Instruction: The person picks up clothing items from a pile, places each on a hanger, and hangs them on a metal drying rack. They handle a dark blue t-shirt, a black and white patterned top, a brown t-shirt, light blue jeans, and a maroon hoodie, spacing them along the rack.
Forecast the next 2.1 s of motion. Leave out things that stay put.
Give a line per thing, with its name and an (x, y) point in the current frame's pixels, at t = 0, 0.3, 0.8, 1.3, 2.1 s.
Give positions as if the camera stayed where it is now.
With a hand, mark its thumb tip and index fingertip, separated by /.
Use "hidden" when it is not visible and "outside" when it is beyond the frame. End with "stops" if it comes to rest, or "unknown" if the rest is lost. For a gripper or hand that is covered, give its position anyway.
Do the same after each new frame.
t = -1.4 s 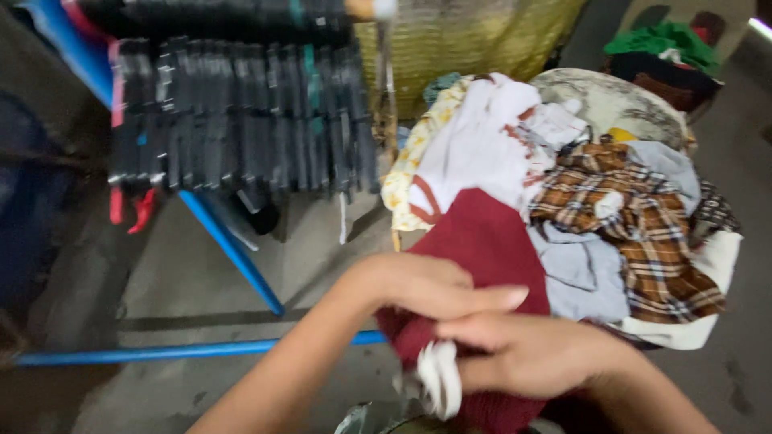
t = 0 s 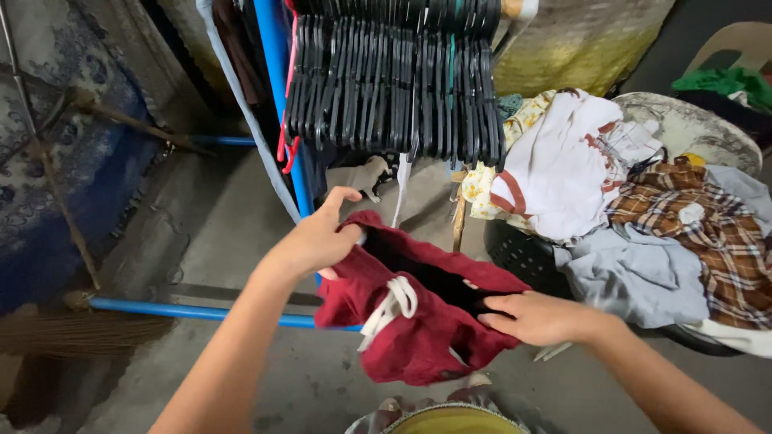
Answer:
maroon drawstring shorts: (416, 304) (434, 302) (460, 282) (459, 281) (421, 281)
left hand: (352, 232)/(361, 216) (365, 235)/(361, 240) (352, 246)/(360, 244) (365, 239)/(380, 237) (431, 198)/(413, 198)
right hand: (483, 315)/(480, 301) (510, 275)/(505, 276) (546, 244)/(539, 247) (560, 254)/(563, 258) (485, 73)/(491, 95)

